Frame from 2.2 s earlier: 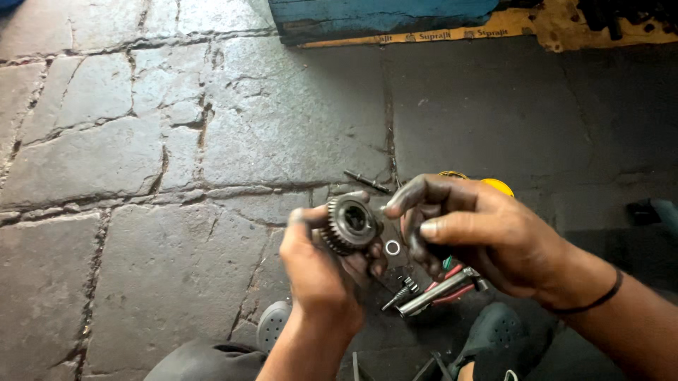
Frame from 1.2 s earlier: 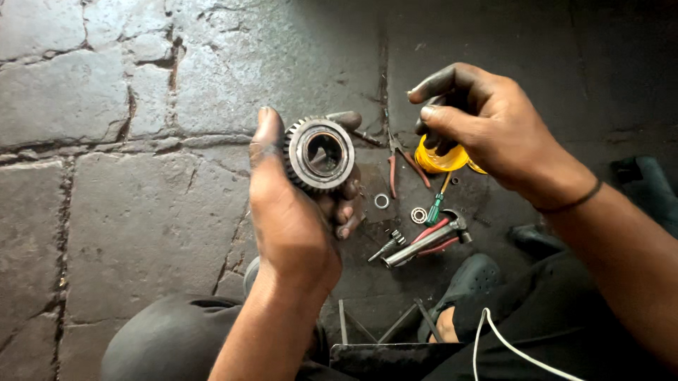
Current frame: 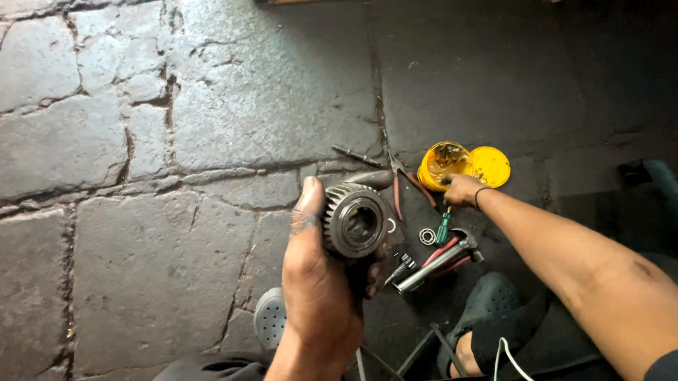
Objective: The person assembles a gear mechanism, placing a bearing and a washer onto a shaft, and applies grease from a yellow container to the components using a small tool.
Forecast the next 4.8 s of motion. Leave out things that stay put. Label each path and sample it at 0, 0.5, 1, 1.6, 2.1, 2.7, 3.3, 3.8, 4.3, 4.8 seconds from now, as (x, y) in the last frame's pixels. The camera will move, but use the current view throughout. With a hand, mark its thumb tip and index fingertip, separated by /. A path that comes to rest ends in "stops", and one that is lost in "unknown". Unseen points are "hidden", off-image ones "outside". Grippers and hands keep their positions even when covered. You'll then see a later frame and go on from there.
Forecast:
round toothed metal gear: (354, 220) (354, 222) (355, 217) (360, 217) (346, 218) (349, 215) (369, 218) (374, 227) (372, 222) (367, 226)
left hand: (308, 184)/(373, 212) (307, 188)/(379, 196) (311, 184)/(372, 200) (316, 196)/(374, 204) (298, 198)/(374, 180) (298, 197)/(376, 178) (330, 190)/(376, 211) (341, 210)/(388, 175) (342, 204)/(381, 169) (330, 203)/(385, 176)
right hand: (444, 203)/(441, 180) (476, 181)/(470, 162) (475, 173)/(465, 164) (438, 151)/(412, 134) (464, 188)/(431, 174) (465, 194)/(429, 180) (452, 242)/(410, 225) (450, 248)/(421, 238) (438, 255)/(391, 231) (435, 246)/(420, 235)

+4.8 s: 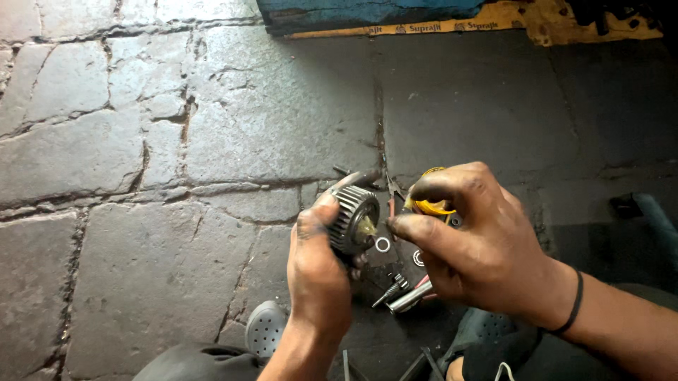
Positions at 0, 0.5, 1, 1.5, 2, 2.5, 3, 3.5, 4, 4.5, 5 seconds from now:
round toothed metal gear: (354, 220) (362, 222) (365, 221) (358, 214) (359, 208) (368, 211) (379, 222) (370, 214) (372, 219) (369, 217) (355, 213)
left hand: (322, 196)/(372, 179) (330, 194)/(377, 197) (332, 195)/(379, 203) (324, 191)/(363, 206) (327, 187)/(368, 203) (347, 189)/(375, 212) (366, 193)/(390, 204) (352, 187)/(377, 200) (358, 191)/(381, 201) (345, 191)/(379, 207) (323, 180)/(356, 226)
right hand: (412, 240)/(398, 227) (400, 244)/(376, 232) (410, 244)/(380, 232) (430, 232)/(412, 215) (433, 219)/(400, 178) (431, 228)/(408, 209) (414, 235)/(395, 224) (415, 233)/(386, 219) (410, 240)/(382, 229) (415, 234)/(381, 221) (413, 239)/(378, 212)

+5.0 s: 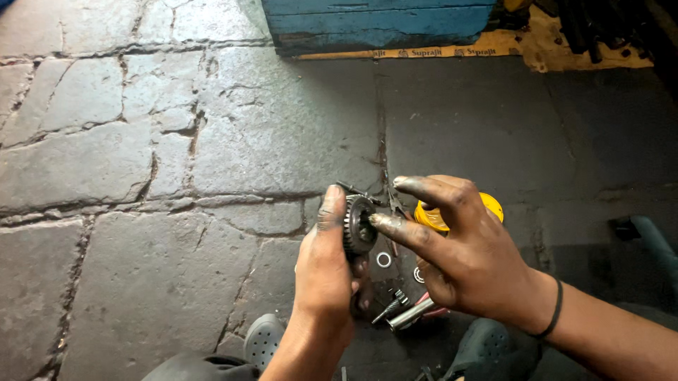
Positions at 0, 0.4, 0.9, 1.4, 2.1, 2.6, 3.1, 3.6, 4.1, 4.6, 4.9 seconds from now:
round toothed metal gear: (359, 224) (360, 224) (351, 218) (369, 222) (367, 223) (354, 217) (340, 213) (340, 218) (350, 219) (349, 220) (359, 224)
left hand: (329, 193)/(359, 237) (328, 193)/(374, 234) (315, 190)/(365, 229) (347, 199)/(376, 227) (341, 197)/(371, 212) (322, 188)/(355, 221) (308, 184)/(344, 223) (310, 190)/(347, 233) (320, 190)/(365, 223) (318, 191)/(357, 215) (339, 195)/(367, 208)
right hand: (414, 250)/(381, 223) (413, 251)/(372, 224) (407, 252)/(369, 231) (411, 258)/(390, 230) (412, 249)/(387, 222) (461, 172)/(439, 157) (482, 211)/(463, 195) (467, 210)/(454, 199) (438, 195)/(425, 188) (422, 238)/(401, 224) (404, 260)/(367, 228)

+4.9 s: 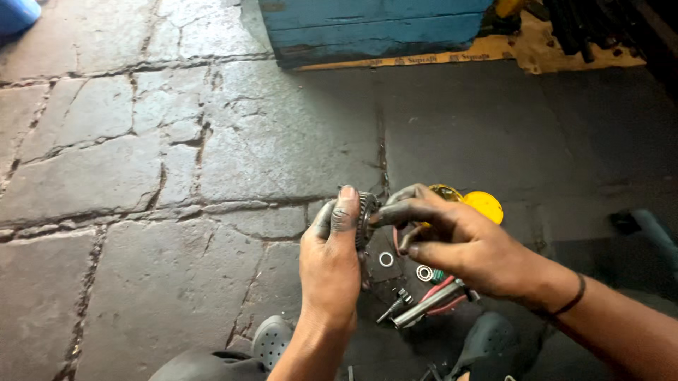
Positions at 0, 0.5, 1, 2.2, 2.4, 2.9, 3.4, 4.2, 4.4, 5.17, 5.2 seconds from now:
round toothed metal gear: (364, 220) (366, 217) (379, 224) (374, 218) (366, 215) (368, 215) (372, 215) (370, 215) (365, 214) (355, 216) (355, 216)
left hand: (345, 193)/(371, 205) (341, 191)/(370, 206) (358, 197)/(381, 216) (349, 191)/(379, 204) (337, 189)/(372, 203) (341, 186)/(373, 201) (348, 184)/(377, 205) (343, 188)/(375, 203) (336, 182)/(372, 205) (320, 187)/(358, 220) (319, 187)/(357, 219)
right hand: (407, 252)/(371, 224) (409, 238)/(383, 220) (418, 240)/(398, 222) (409, 233)/(381, 225) (403, 235)/(381, 217) (400, 235)/(376, 220) (413, 238)/(385, 221) (405, 227)/(376, 222) (404, 233)/(370, 222) (407, 235)/(354, 220) (410, 235)/(354, 220)

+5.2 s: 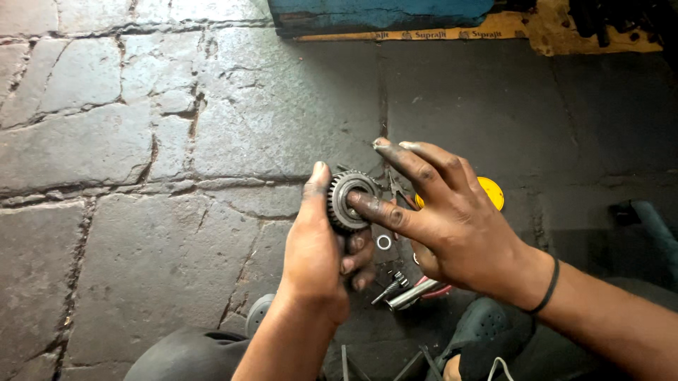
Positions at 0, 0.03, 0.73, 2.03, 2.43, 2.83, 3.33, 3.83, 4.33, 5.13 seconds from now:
round toothed metal gear: (353, 201) (352, 201) (357, 199) (348, 195) (359, 200) (363, 201) (368, 204) (329, 182) (328, 176) (332, 187)
left hand: (315, 169)/(356, 206) (314, 169)/(355, 205) (321, 170)/(364, 200) (310, 174)/(357, 212) (331, 174)/(365, 187) (336, 172)/(370, 186) (350, 173)/(371, 192) (289, 155)/(334, 194) (284, 150)/(332, 191) (298, 162)/(339, 204)
right hand: (407, 223)/(351, 206) (410, 223)/(351, 206) (429, 243)/(383, 198) (407, 250)/(358, 190) (416, 230)/(379, 203) (419, 238)/(382, 202) (412, 223)/(381, 214) (402, 219)/(381, 201) (379, 236)/(381, 230) (367, 235)/(367, 227)

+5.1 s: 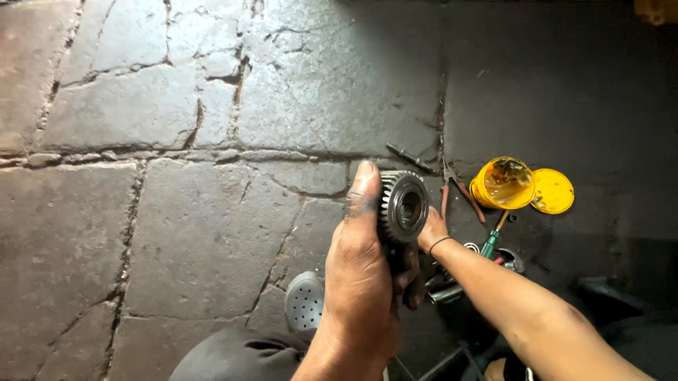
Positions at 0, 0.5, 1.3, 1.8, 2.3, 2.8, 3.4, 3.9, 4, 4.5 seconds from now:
round toothed metal gear: (403, 206) (407, 208) (422, 231) (396, 220) (384, 211) (384, 212) (384, 217) (389, 221) stops
small steel needle rollers: hidden hidden hidden (497, 228) (459, 274) hidden hidden (458, 257) (451, 265) (441, 240)
left hand: (363, 173)/(409, 227) (367, 176)/(419, 228) (386, 193)/(427, 229) (353, 182)/(403, 224) (338, 173)/(391, 220) (337, 172)/(392, 218) (341, 177)/(390, 225) (347, 185)/(398, 229) stops
right hand: (409, 222)/(410, 212) (407, 225)/(411, 220) (508, 178)/(487, 164) (522, 216)/(501, 213) (463, 250)/(455, 263) (454, 229)/(460, 219) (455, 253)/(444, 236) (459, 271)/(436, 262) (457, 265)/(438, 256) (457, 238)/(438, 233)

